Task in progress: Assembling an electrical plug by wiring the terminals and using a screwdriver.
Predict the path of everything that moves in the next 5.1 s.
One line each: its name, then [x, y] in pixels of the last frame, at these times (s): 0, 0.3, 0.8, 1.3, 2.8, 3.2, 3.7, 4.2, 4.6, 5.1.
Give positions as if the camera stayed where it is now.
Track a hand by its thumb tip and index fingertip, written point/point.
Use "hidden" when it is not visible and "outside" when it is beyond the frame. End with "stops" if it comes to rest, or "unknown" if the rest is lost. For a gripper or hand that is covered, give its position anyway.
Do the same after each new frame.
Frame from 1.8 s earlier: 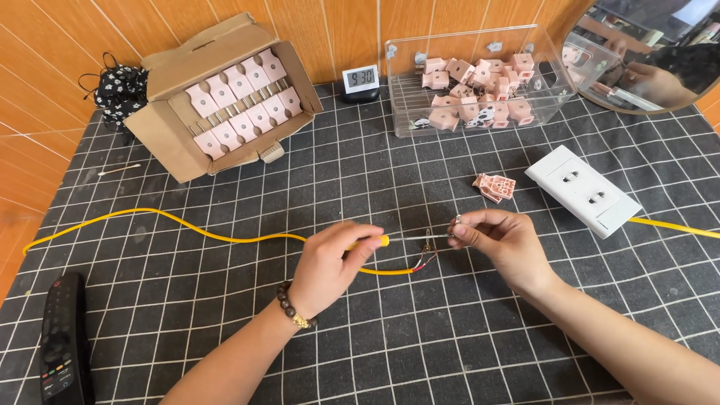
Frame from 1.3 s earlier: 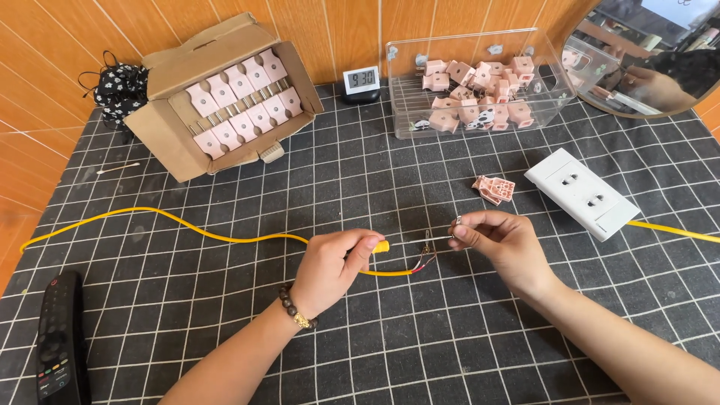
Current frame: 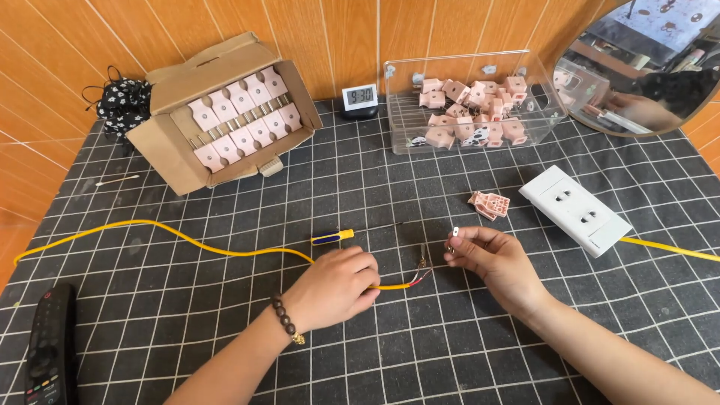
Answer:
yellow and blue screwdriver: [348, 234] [348, 234] [348, 234] [348, 234] [375, 256] [381, 257] [384, 255] [388, 254] [395, 259] [355, 236]
yellow cable with stripped wires: [231, 253] [235, 263] [240, 268] [241, 262] [236, 250] [241, 250] [244, 250] [246, 249] [245, 250] [241, 253]
metal plug prong: [452, 240] [457, 234] [453, 241] [453, 240] [447, 247] stops
left hand: [377, 291]/[372, 287] [383, 269]/[392, 260] [395, 285]/[408, 271] [393, 281]/[403, 271] [369, 257]/[376, 250] [369, 270]/[382, 261] [374, 263]/[383, 255] [374, 268]/[388, 269] [377, 269]/[391, 260] [353, 243]/[358, 233]
right hand: [452, 240]/[447, 237] [459, 235]/[454, 232] [459, 244]/[454, 235] [459, 241]/[446, 238] [450, 248]/[440, 244] [448, 251]/[440, 248] [448, 251]/[441, 247] [444, 254]/[438, 252] stops

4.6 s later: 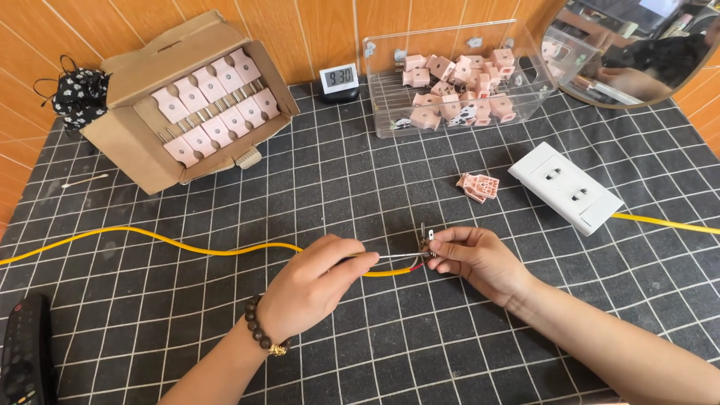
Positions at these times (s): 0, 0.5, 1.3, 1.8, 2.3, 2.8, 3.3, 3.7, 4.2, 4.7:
yellow and blue screwdriver: [374, 259] [336, 231] [319, 224] stops
yellow cable with stripped wires: [219, 252] [216, 254] [204, 256] [198, 254] [206, 260] [213, 263] [214, 270] [215, 278] stops
metal plug prong: [431, 241] [431, 239] [378, 190] [383, 189] [397, 206] [404, 214] [409, 216] [424, 228] [430, 235] [432, 233]
pink plug housing base half: [485, 187] [485, 187] [491, 181] [429, 207] [428, 249] [428, 240] [431, 239] [435, 240] [427, 247] [427, 250]
left hand: [361, 263]/[375, 254] [338, 235]/[343, 225] [363, 252]/[369, 240] [354, 245]/[360, 235] [370, 258]/[379, 249] [377, 268]/[386, 255] [381, 274]/[392, 264] [387, 279]/[397, 263] [387, 278]/[397, 265] [391, 283]/[401, 268]
right hand: [435, 244]/[429, 242] [430, 245]/[425, 242] [440, 227]/[460, 187] [416, 270]/[408, 248] [420, 260]/[414, 247] [422, 254]/[433, 219] [425, 253]/[423, 216] [425, 247]/[410, 245] [424, 257]/[406, 236] [425, 247]/[405, 245]

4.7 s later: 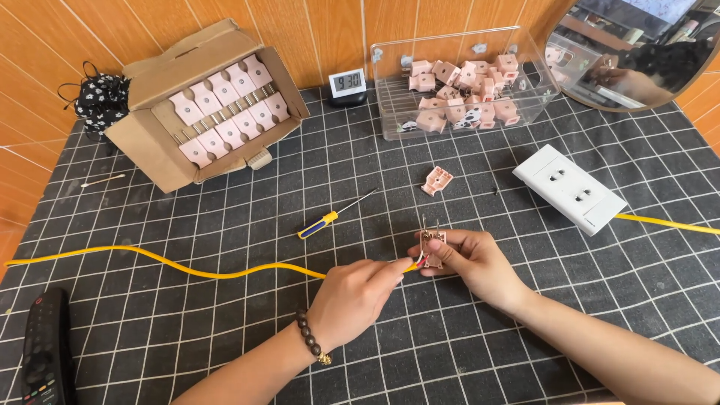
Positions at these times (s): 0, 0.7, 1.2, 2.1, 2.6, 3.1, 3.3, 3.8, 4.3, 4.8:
yellow cable with stripped wires: [227, 276] [234, 279] [233, 292] [233, 292] [237, 294] [234, 295] [234, 295] [237, 297] [231, 303] [234, 304]
metal plug prong: [438, 231] [424, 247] [412, 260] [417, 258] [416, 254] [412, 262] [411, 265] [414, 263] stops
pink plug housing base half: [433, 247] [422, 260] [411, 280] [414, 279] [415, 277] [412, 283] [410, 286] [414, 285] stops
pink plug housing cover half: [436, 180] [436, 180] [436, 180] [436, 180] [436, 180] [436, 180] [436, 180] [436, 180] [447, 178] [388, 251]
left hand: [398, 279]/[408, 264] [405, 274]/[400, 267] [400, 257]/[407, 257] [400, 257]/[405, 261] [403, 266]/[403, 266] [400, 259]/[401, 262] [401, 258]/[405, 262] [406, 258]/[405, 258] [431, 202]/[450, 184] [390, 265]/[384, 251]
right hand: [431, 245]/[412, 243] [421, 258]/[401, 256] [405, 275]/[386, 277] [411, 271]/[390, 274] [410, 267]/[391, 272] [402, 283]/[386, 286] [399, 286]/[385, 288] [401, 283]/[391, 292] [409, 279]/[401, 291] [408, 282]/[398, 292]

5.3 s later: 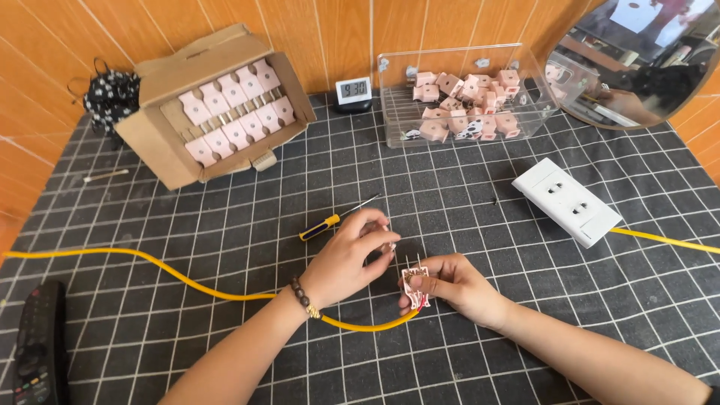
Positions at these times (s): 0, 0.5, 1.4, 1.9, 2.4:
yellow cable with stripped wires: [234, 297] [234, 296] [233, 281] [236, 278] [238, 278]
metal plug prong: [420, 264] [419, 261] [432, 247] stops
pink plug housing base half: [416, 286] [417, 284] [425, 267] stops
pink plug housing cover half: [387, 240] [390, 230] [365, 235] [376, 244] [365, 253]
left hand: [389, 257]/[395, 240] [397, 253]/[402, 244] [386, 259]/[380, 254] [383, 259]/[387, 249] [377, 269]/[375, 241]
right hand: [408, 281]/[396, 291] [409, 277]/[397, 285] [420, 258]/[404, 265] stops

